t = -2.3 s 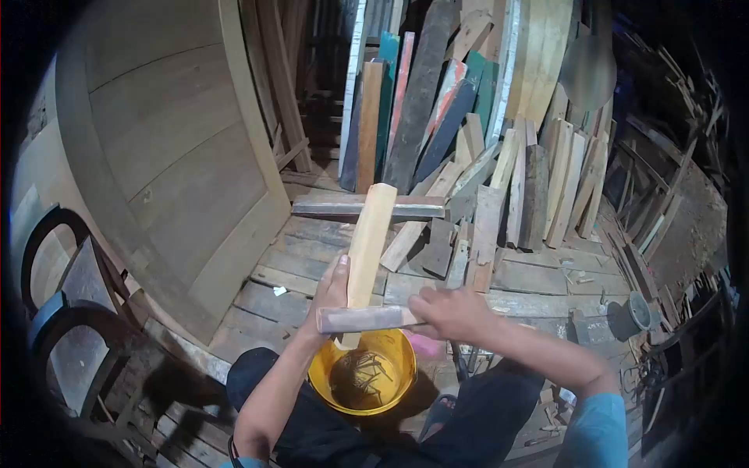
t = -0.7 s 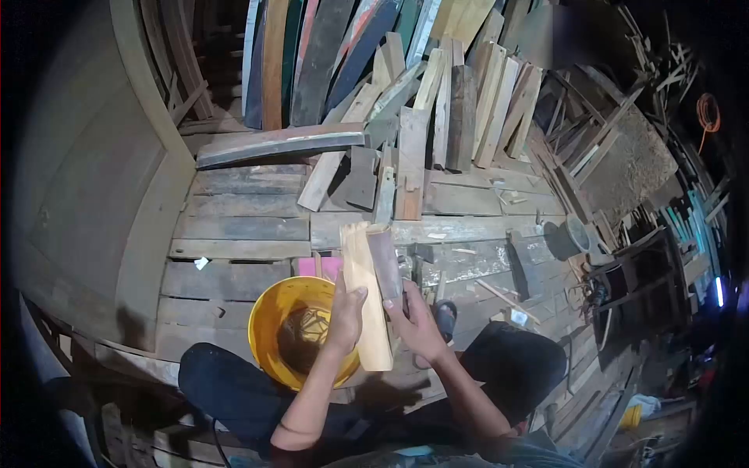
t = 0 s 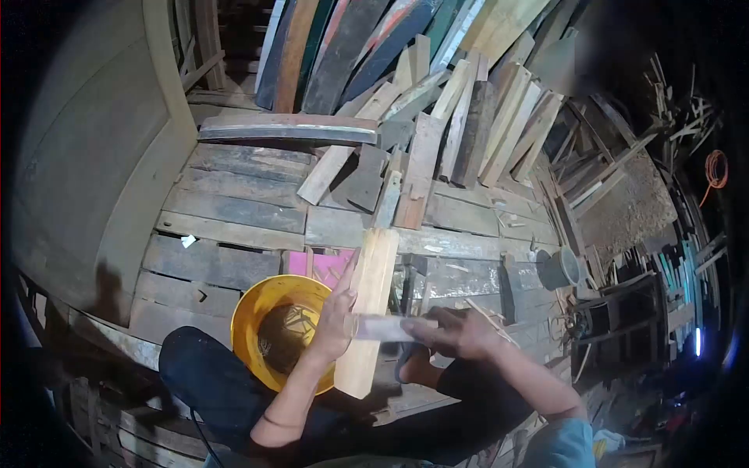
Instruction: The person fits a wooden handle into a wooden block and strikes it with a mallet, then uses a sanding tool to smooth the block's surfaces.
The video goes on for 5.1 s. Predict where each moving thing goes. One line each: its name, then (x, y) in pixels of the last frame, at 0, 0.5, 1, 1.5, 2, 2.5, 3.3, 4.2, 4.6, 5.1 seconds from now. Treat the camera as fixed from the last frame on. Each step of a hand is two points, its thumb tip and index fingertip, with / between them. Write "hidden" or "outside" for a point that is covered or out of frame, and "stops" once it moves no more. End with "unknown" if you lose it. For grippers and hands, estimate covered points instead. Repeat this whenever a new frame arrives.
pale wooden block: (369, 307) (365, 307) (359, 307) (354, 293) (287, 282) (350, 312) (343, 312) (349, 294) (346, 298) (335, 290)
sandpaper-wrapped wooden sanding stick: (404, 330) (404, 262) (389, 285) (399, 309) (384, 350) (390, 270) (369, 288) (354, 347) (388, 262) (357, 321)
left hand: (352, 292)/(357, 255) (352, 290)/(357, 255) (343, 289)/(348, 249) (341, 287)/(349, 253) (261, 264)/(294, 265) (340, 286)/(372, 293) (331, 294)/(361, 299) (328, 272)/(360, 271) (323, 281)/(354, 282) (305, 270)/(344, 267)
right hand: (437, 333)/(409, 322) (423, 303)/(405, 278) (418, 303)/(400, 273) (426, 315)/(402, 294) (418, 352)/(389, 340) (416, 309)/(398, 275) (402, 303)/(383, 270) (398, 362)/(367, 339) (398, 326)/(373, 295) (401, 340)/(373, 306)

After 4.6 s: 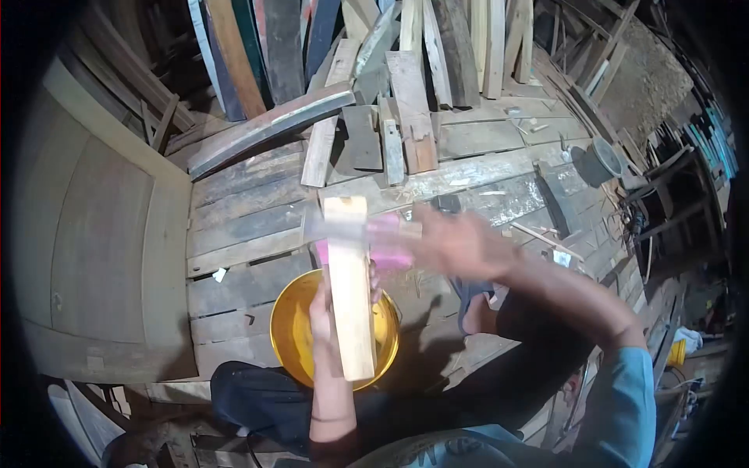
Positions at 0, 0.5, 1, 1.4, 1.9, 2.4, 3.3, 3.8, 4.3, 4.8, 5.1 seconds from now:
pale wooden block: (351, 288) (340, 281) (368, 294) (353, 291) (365, 302) (362, 302) (368, 310) (339, 292) (345, 304) stops
sandpaper-wrapped wooden sanding stick: (380, 233) (366, 311) (404, 217) (388, 328) (380, 241) (375, 283) (381, 245) (382, 337) (376, 276) (365, 276) (364, 278)
left hand: (320, 279)/(355, 266) (302, 273)/(341, 253) (334, 270)/(370, 260) (319, 268)/(357, 256) (324, 276)/(357, 266) (329, 279)/(362, 273) (331, 280)/(366, 273) (306, 274)/(344, 262) (302, 277)/(337, 263) (293, 277)/(322, 259) (292, 282)/(319, 264)
right hand: (416, 302)/(375, 277) (423, 317)/(378, 289) (432, 245)/(433, 221) (423, 298)/(410, 289) (415, 249)/(406, 233) (405, 302)/(392, 291) (402, 276)/(396, 252) (415, 311)/(403, 291) (400, 312)/(390, 293) (403, 290)/(389, 269) (401, 279)/(383, 259)

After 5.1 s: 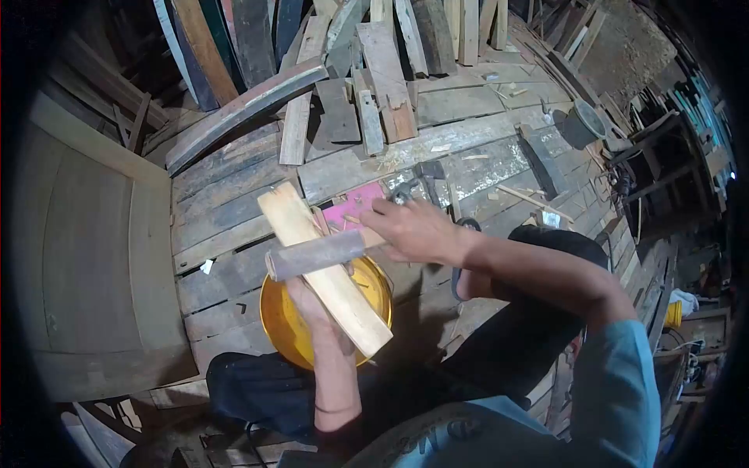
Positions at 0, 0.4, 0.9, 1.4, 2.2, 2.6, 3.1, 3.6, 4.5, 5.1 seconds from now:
pale wooden block: (328, 278) (266, 274) (247, 275) (243, 277) (320, 276) (310, 254) (312, 255) (311, 256) (309, 259) (329, 262)
sandpaper-wrapped wooden sanding stick: (349, 246) (370, 328) (370, 316) (363, 283) (368, 241) (384, 315) (386, 313) (382, 318) (417, 166) (413, 151)
left hand: (274, 258)/(301, 236) (226, 264)/(247, 233) (212, 283)/(227, 238) (205, 289)/(226, 240) (273, 242)/(311, 232) (268, 238)/(311, 228) (264, 243)/(311, 235) (265, 239)/(309, 226) (259, 244)/(299, 229) (284, 267)/(327, 225)
right hand: (388, 243)/(367, 224) (398, 296)/(378, 284) (396, 313)/(382, 289) (384, 291)/(377, 261) (391, 263)/(381, 222) (414, 314)/(399, 281) (419, 292)/(390, 268) (409, 261)/(360, 272) (410, 224)/(369, 207) (439, 155)/(369, 184)

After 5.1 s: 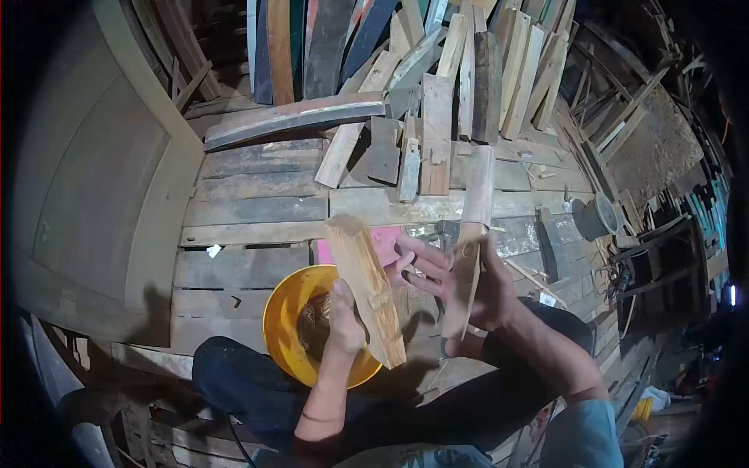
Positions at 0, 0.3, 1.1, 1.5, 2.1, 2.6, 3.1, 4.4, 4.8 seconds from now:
pale wooden block: (367, 289) (370, 292) (356, 287) (355, 288) (371, 290) (356, 280) (357, 265) (380, 289) (379, 283)
sandpaper-wrapped wooden sanding stick: (475, 219) (471, 221) (467, 224) (471, 224) (460, 228) (433, 237) (436, 231) (451, 236) (422, 261)
left hand: (328, 281)/(372, 256) (335, 282)/(379, 269) (317, 277)/(369, 270) (317, 275)/(365, 267) (334, 272)/(374, 255) (330, 263)/(356, 252) (371, 271)/(353, 240) (380, 271)/(377, 258) (394, 279)/(374, 250)
right hand: (495, 228)/(430, 234) (487, 234)/(422, 233) (480, 239)/(420, 235) (484, 240)/(422, 232) (465, 251)/(414, 250) (437, 271)/(439, 260) (437, 269)/(445, 255) (465, 269)/(474, 246) (450, 272)/(458, 260)

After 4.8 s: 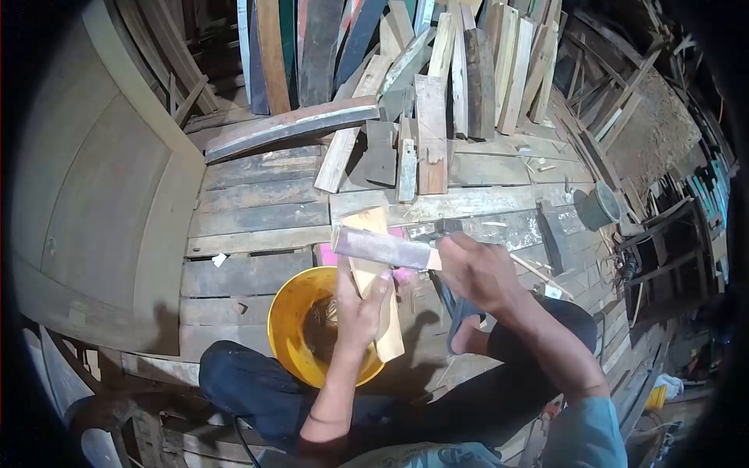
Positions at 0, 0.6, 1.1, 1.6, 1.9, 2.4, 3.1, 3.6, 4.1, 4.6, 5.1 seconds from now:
pale wooden block: (373, 278) (365, 286) (395, 298) (356, 297) (361, 300) (390, 308) (374, 305) (397, 313) (393, 308) (384, 304) (394, 313)
sandpaper-wrapped wooden sanding stick: (414, 255) (414, 261) (414, 236) (421, 241) (426, 237) (405, 246) (425, 234) (398, 248) (421, 243) (427, 236) (404, 251)
left hand: (387, 274)/(368, 247) (376, 271)/(362, 248) (408, 288)/(382, 258) (367, 275)/(362, 265) (370, 277)/(366, 263) (398, 291)/(383, 269) (388, 289)/(377, 274) (408, 293)/(391, 270) (407, 298)/(393, 281) (395, 295)/(382, 275) (397, 289)/(384, 269)
right hand: (442, 264)/(449, 252) (441, 265)/(448, 257) (435, 258)/(444, 237) (445, 262)/(452, 243) (446, 250)/(448, 231) (436, 254)/(439, 237) (446, 246)/(441, 216) (434, 249)/(443, 232) (451, 243)/(437, 220) (452, 241)/(452, 214) (431, 252)/(433, 231)

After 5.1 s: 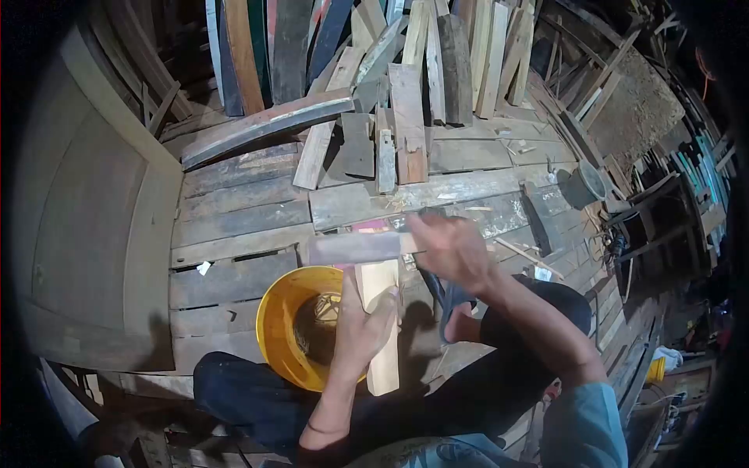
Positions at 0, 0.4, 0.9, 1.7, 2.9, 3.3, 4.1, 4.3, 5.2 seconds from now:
sandpaper-wrapped wooden sanding stick: (386, 246) (392, 242) (377, 250) (378, 244) (389, 244) (389, 237) (380, 256) (401, 239) (370, 255)
right hand: (414, 245)/(415, 223) (424, 244)/(423, 225) (419, 247)/(409, 226) (422, 241)/(411, 218) (421, 244)/(414, 223) (421, 240)/(418, 222) (422, 248)/(414, 227) (431, 245)/(428, 225) (417, 249)/(410, 228)

